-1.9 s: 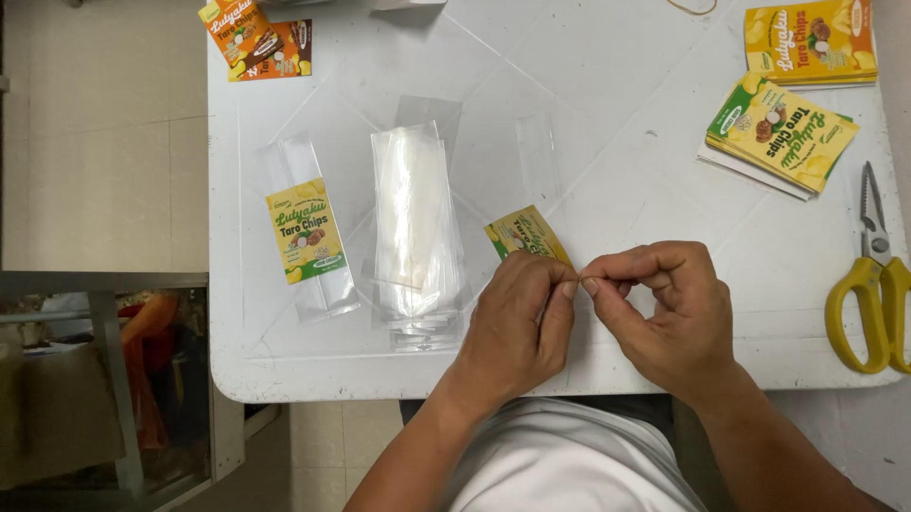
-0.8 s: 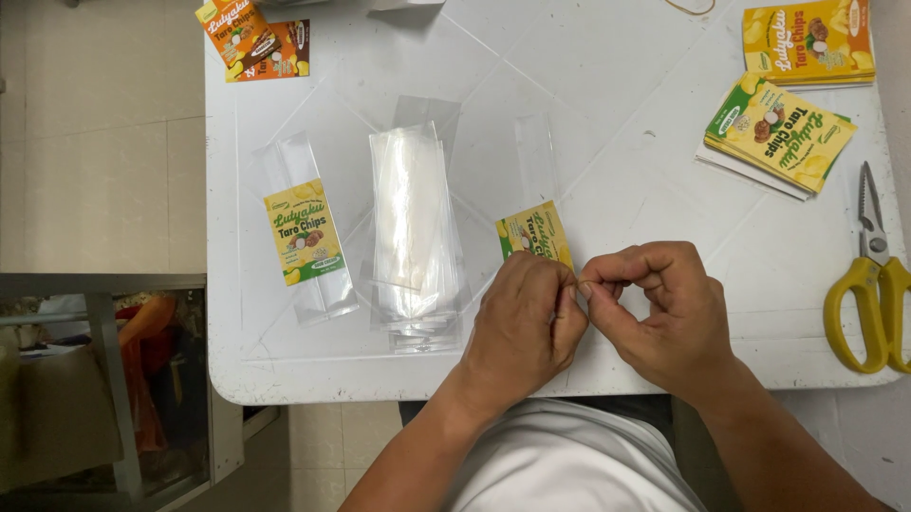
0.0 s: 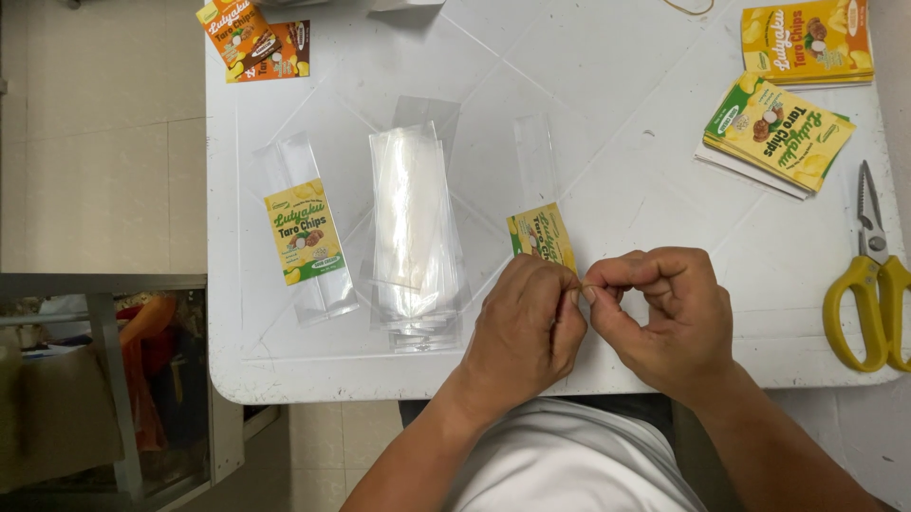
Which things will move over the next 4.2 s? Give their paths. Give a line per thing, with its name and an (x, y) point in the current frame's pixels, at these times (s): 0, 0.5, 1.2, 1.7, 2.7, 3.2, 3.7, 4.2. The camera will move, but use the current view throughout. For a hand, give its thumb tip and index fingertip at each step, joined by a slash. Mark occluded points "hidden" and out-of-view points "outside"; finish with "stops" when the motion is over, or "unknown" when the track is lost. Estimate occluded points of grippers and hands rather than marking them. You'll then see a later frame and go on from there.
yellow-green taro chips label: (542, 240) (550, 241) (546, 240) (538, 255) (538, 238) (539, 237) (561, 317) (560, 283)
white label backing paper: hidden hidden hidden hidden hidden hidden (559, 286) (597, 282)
left hand: (568, 291)/(576, 299) (565, 291)/(573, 299) (569, 292)/(578, 300) (551, 302)/(560, 310) (566, 283)/(571, 284) (562, 286)/(568, 289) (534, 296)/(539, 298) (574, 282)/(514, 235)
right hand: (593, 291)/(625, 276) (593, 293)/(629, 273) (594, 294)/(634, 277) (613, 268)/(648, 245) (588, 285)/(616, 274) (585, 286)/(615, 279) (592, 277)/(575, 267) (579, 296)/(559, 284)

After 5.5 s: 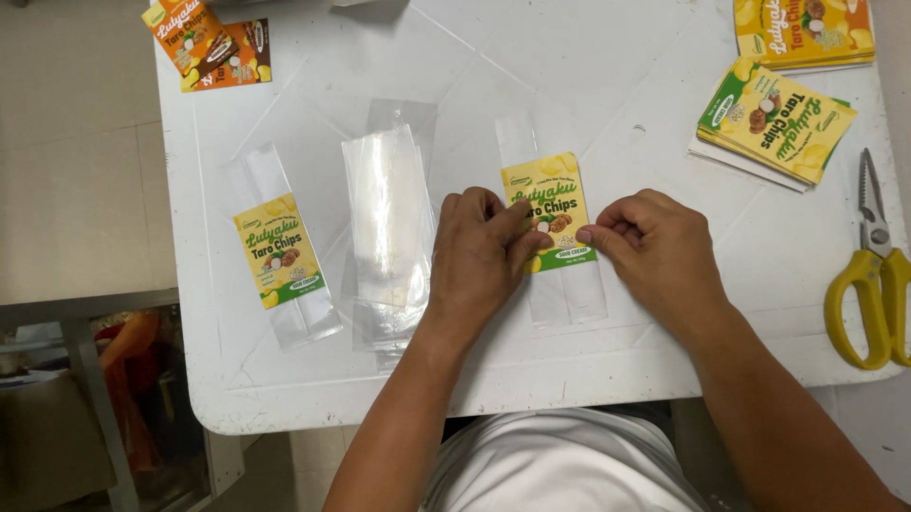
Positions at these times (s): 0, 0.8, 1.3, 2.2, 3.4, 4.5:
right hand: (587, 228)/(603, 231) (590, 228)/(604, 231) (590, 227)/(605, 229) (590, 228)/(604, 231) (589, 230)/(604, 230) (585, 133)/(599, 139)

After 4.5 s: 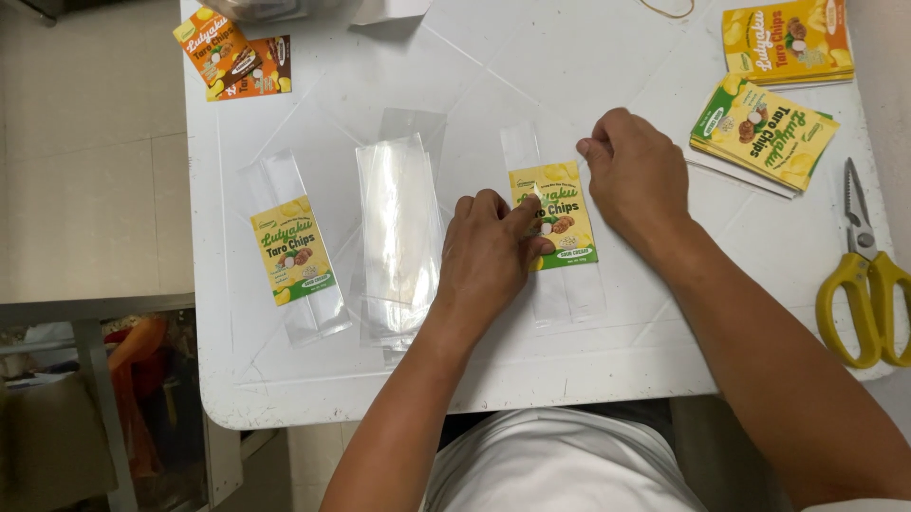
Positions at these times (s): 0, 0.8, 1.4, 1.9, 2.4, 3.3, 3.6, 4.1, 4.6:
yellow-green taro chips label: (554, 216) (548, 186) (549, 223) (551, 245) (550, 243) (541, 278) (546, 298) (272, 262) (281, 239)
clear plastic bag: (554, 223) (554, 223) (543, 230) (547, 255) (548, 251) (539, 287) (544, 308) (265, 273) (281, 249)
white label backing paper: hidden (550, 221) (423, 330) outside (392, 1) stops
left hand: (544, 235)/(533, 203) (534, 224)/(477, 143) (401, 339)/(364, 355) (377, 26)/(365, 21) (496, 249)/(499, 220) (583, 423)/(533, 323) (568, 416)/(538, 345) (252, 306)/(223, 278) (349, 345)/(296, 287)
right hand: (587, 138)/(600, 144) (563, 180)/(557, 176) (526, 294)/(526, 245) (537, 320)/(528, 278) (560, 300)/(545, 261) (564, 362)/(552, 295) (584, 317)/(583, 249) (634, 271)/(637, 226) (623, 271)/(629, 223)

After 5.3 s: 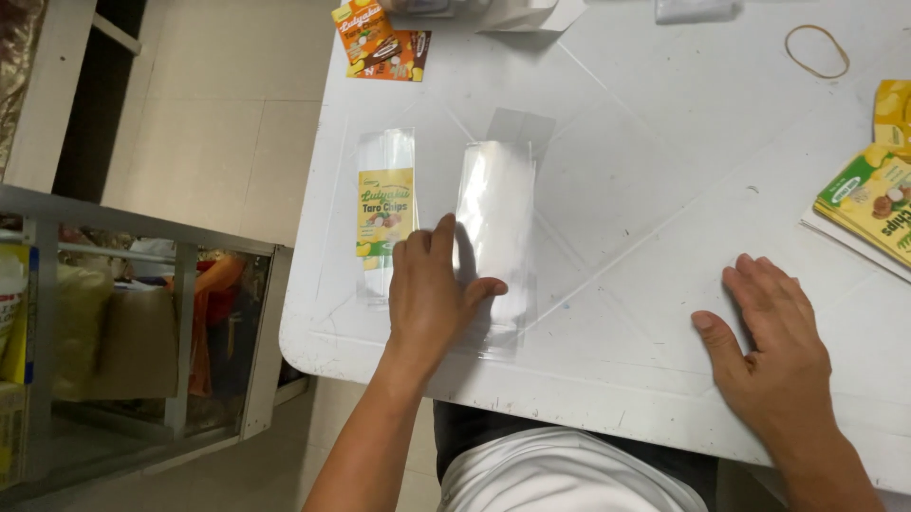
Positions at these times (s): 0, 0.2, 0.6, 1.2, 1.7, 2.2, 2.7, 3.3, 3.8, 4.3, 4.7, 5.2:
yellow-green taro chips label: (875, 199) (875, 199) (875, 199) (875, 199) (875, 199) (894, 212) outside (688, 341) (640, 321) (626, 323) stops
clear plastic bag: (495, 235) (493, 237) (491, 277) (500, 258) (549, 260) (633, 271) (632, 261) (648, 248) stops
left hand: (503, 284)/(447, 218) (510, 300)/(486, 252) (509, 431)/(494, 348) (476, 331)/(490, 334) (559, 352)/(579, 324) (662, 377)/(653, 353) (653, 367)/(645, 348) (636, 333)/(668, 310) (653, 339)/(645, 335) (669, 344)/(621, 342) stops
right hand: (703, 317)/(729, 276) (704, 320)/(728, 277) (703, 318)/(726, 278) (704, 319)/(728, 278) (707, 319)/(729, 278) outside outside (677, 332)/(676, 308) (663, 344)/(659, 319) (682, 353)/(695, 338) (680, 354)/(705, 343) (682, 354)/(712, 341)

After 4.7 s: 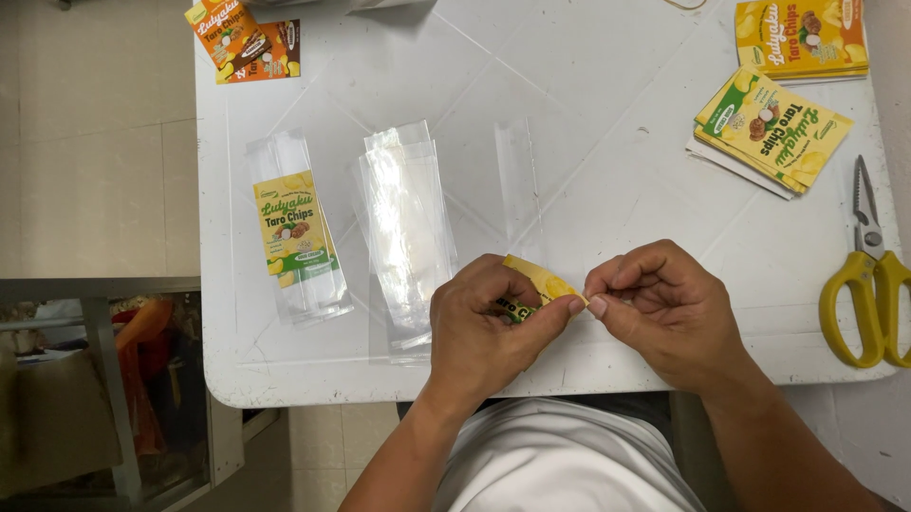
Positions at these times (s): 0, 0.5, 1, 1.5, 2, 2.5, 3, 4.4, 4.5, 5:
yellow-green taro chips label: (534, 289) (533, 287) (535, 286) (538, 284) (539, 282) (539, 280) (551, 253) (560, 310) (568, 322) (572, 299)
left hand: (577, 302)/(536, 311) (577, 300)/(529, 313) (575, 293)/(532, 313) (576, 292)/(536, 311) (575, 282)/(531, 311) (579, 282)/(528, 309) (588, 299)/(586, 287) (542, 304)/(548, 311) (534, 293)/(543, 297) (571, 290)/(543, 236)
right hand: (597, 305)/(616, 289) (597, 305)/(619, 287) (592, 303)/(617, 291) (599, 298)/(624, 291) (594, 297)/(621, 284) (600, 299)/(635, 280) (615, 287)/(666, 269) (601, 280)/(596, 263) (579, 295)/(555, 281) (575, 301)/(562, 304)

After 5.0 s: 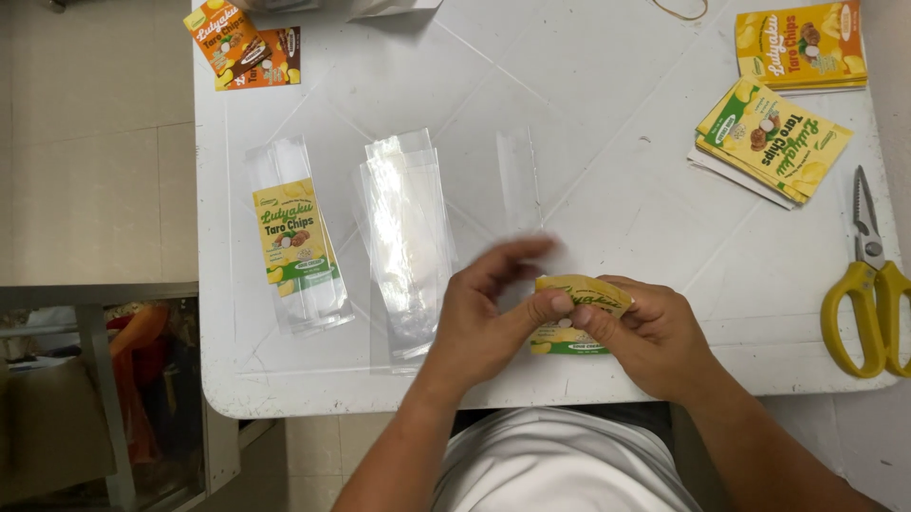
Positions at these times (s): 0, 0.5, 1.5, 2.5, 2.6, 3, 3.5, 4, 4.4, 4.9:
yellow-green taro chips label: (578, 313) (547, 239) (543, 224) stops
left hand: (577, 304)/(548, 248) (542, 250)/(510, 203) (538, 247)/(526, 226) (537, 248)/(526, 219) stops
right hand: (579, 313)/(566, 316) (562, 243)/(584, 243) (572, 231)/(601, 234) (569, 223)/(598, 230) (570, 222)/(598, 229) (570, 223)/(597, 229) (570, 224)/(597, 229) (571, 221)/(597, 230) (574, 227)/(596, 230) (573, 229)/(597, 229)

